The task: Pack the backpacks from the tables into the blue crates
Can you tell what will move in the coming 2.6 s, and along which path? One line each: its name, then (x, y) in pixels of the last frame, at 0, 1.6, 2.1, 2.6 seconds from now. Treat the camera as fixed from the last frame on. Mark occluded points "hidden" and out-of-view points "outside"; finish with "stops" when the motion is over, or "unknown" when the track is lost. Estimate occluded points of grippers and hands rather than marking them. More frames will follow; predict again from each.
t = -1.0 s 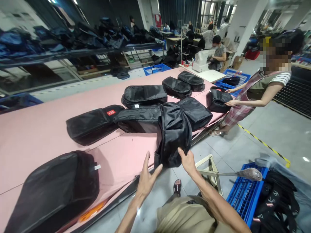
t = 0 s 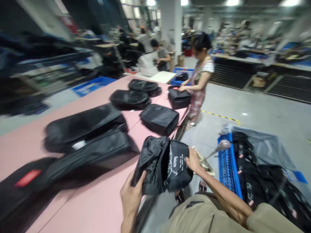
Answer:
black inside-out backpack with red label: (163, 165) hidden (228, 147) (219, 147)

